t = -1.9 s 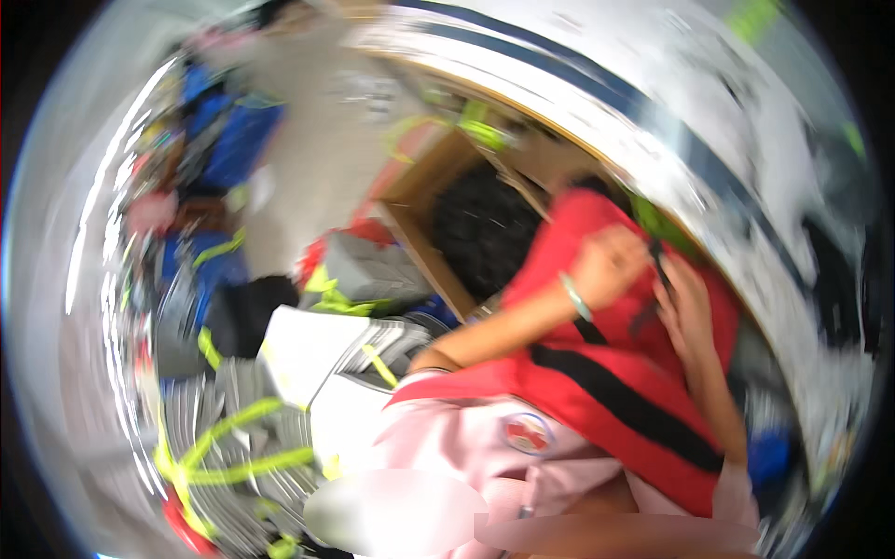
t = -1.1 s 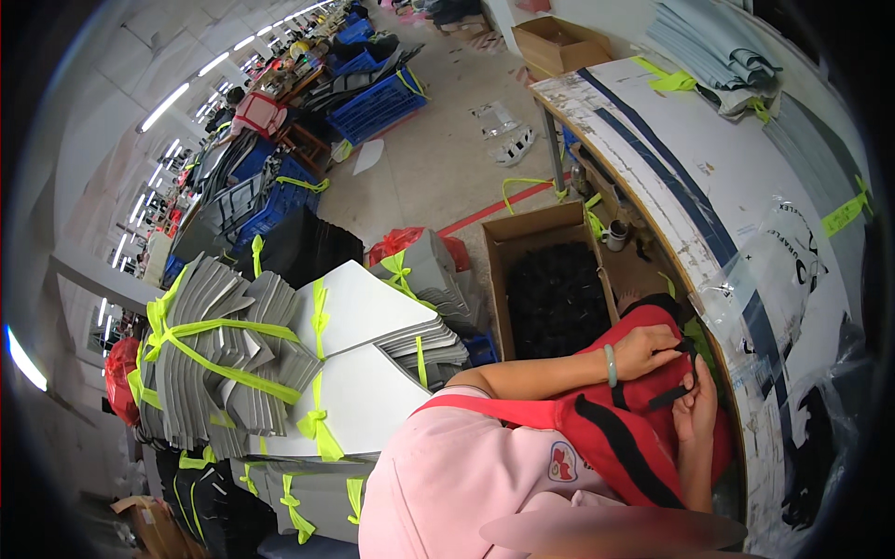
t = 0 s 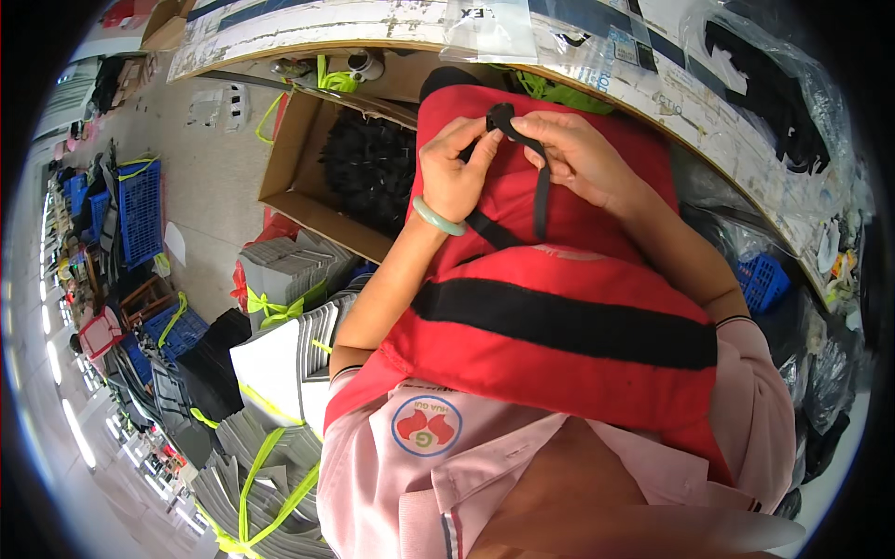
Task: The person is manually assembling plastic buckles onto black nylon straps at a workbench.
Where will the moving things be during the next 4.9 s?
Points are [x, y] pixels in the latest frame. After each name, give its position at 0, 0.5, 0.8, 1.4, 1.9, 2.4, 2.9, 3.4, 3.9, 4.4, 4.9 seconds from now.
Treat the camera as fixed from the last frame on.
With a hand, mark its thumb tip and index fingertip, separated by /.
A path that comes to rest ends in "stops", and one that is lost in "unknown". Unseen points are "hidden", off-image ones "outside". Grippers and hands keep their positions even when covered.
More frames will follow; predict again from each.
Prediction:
black nylon strap with buckle: [529, 144] [514, 136] [498, 124] [501, 126] [503, 140] hidden hidden hidden hidden hidden hidden
black nylon strap: hidden hidden hidden hidden hidden hidden [730, 78] [566, 169] [543, 153] [539, 146] [525, 126]
black plastic buckle: hidden hidden hidden hidden hidden [326, 224] [459, 134] [533, 144] [508, 120] [509, 131] [498, 114]
left hand: [498, 137]/[498, 123] [493, 135]/[497, 123] [479, 121]/[495, 125] [496, 136]/[499, 120] [497, 161]/[502, 145] [317, 206]/[316, 194] [457, 133]/[467, 129] [527, 151]/[539, 145] [509, 139]/[515, 131] [503, 141]/[507, 125] [495, 116]/[503, 111]
right hand: [526, 121]/[523, 141] [517, 115]/[505, 118] [513, 119]/[514, 117] [521, 111]/[520, 128] [511, 115]/[509, 115] [627, 86]/[620, 80] [734, 86]/[733, 74] [552, 145]/[538, 130] [531, 128]/[527, 145] [534, 120]/[514, 130] [538, 116]/[537, 121]

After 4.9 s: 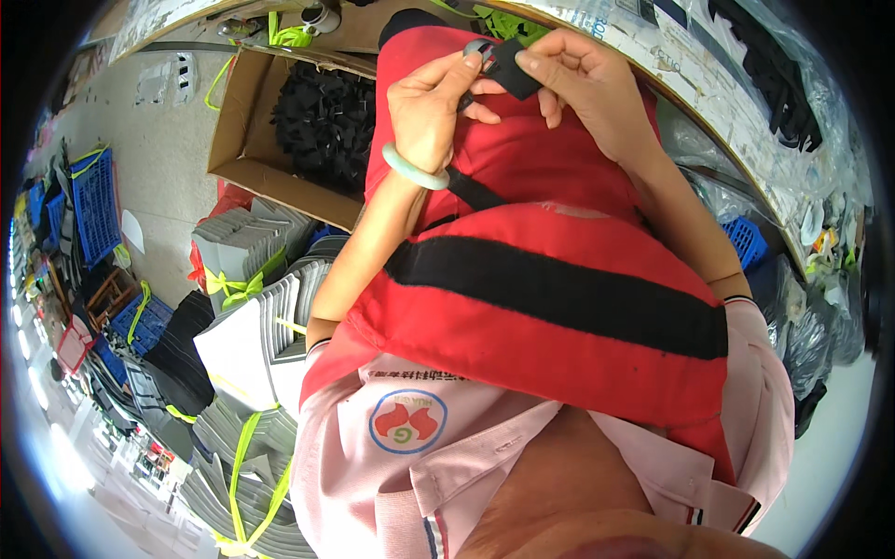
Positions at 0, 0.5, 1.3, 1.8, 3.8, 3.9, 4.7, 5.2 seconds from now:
black nylon strap: [513, 68] [495, 62] [491, 84] [496, 93] [512, 73] [543, 55] [515, 117] [540, 110]
black plastic buckle: [480, 55] [492, 78] [499, 113] [508, 123] [540, 114] [490, 78] hidden hidden
left hand: [476, 57]/[484, 52] [489, 87]/[496, 70] [481, 117]/[495, 108] [487, 133]/[502, 124] [524, 109]/[531, 102] [477, 80]/[491, 73] [448, 78]/[452, 68] [376, 156]/[387, 152]
right hand: [533, 57]/[529, 64] [527, 60]/[507, 62] [505, 63]/[503, 55] [504, 74]/[507, 77] [533, 72]/[529, 73] [549, 49]/[538, 48] [522, 131]/[520, 121] [538, 118]/[539, 108]

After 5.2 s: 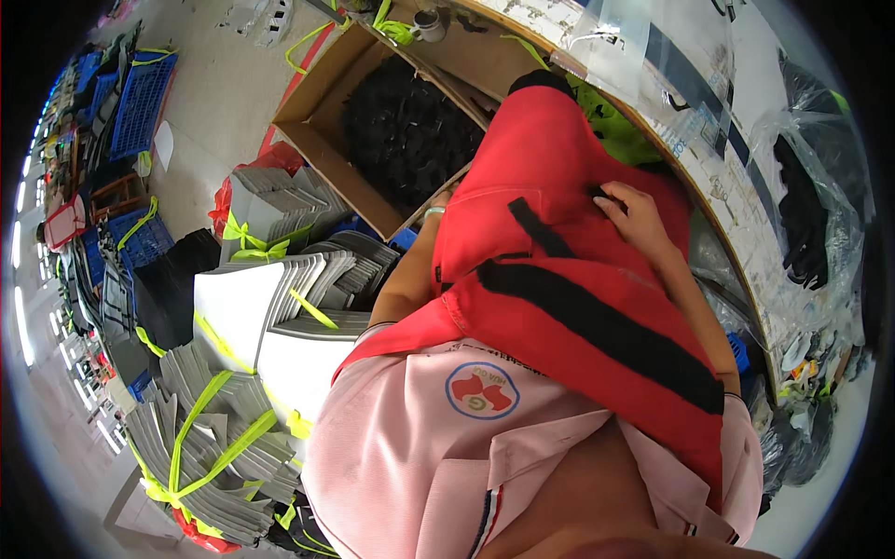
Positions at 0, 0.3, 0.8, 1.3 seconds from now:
black nylon strap: [604, 194] [596, 190] [610, 173] [703, 114]
open cardboard box of black straps: [389, 126] [349, 122] [341, 113] [341, 113]
left hand: [435, 175]/[446, 176] [407, 175]/[412, 174] [419, 161]/[420, 157] [589, 59]/[588, 45]
right hand: [600, 201]/[603, 192] [600, 201]/[601, 191] [606, 185]/[603, 184] [700, 113]/[702, 110]

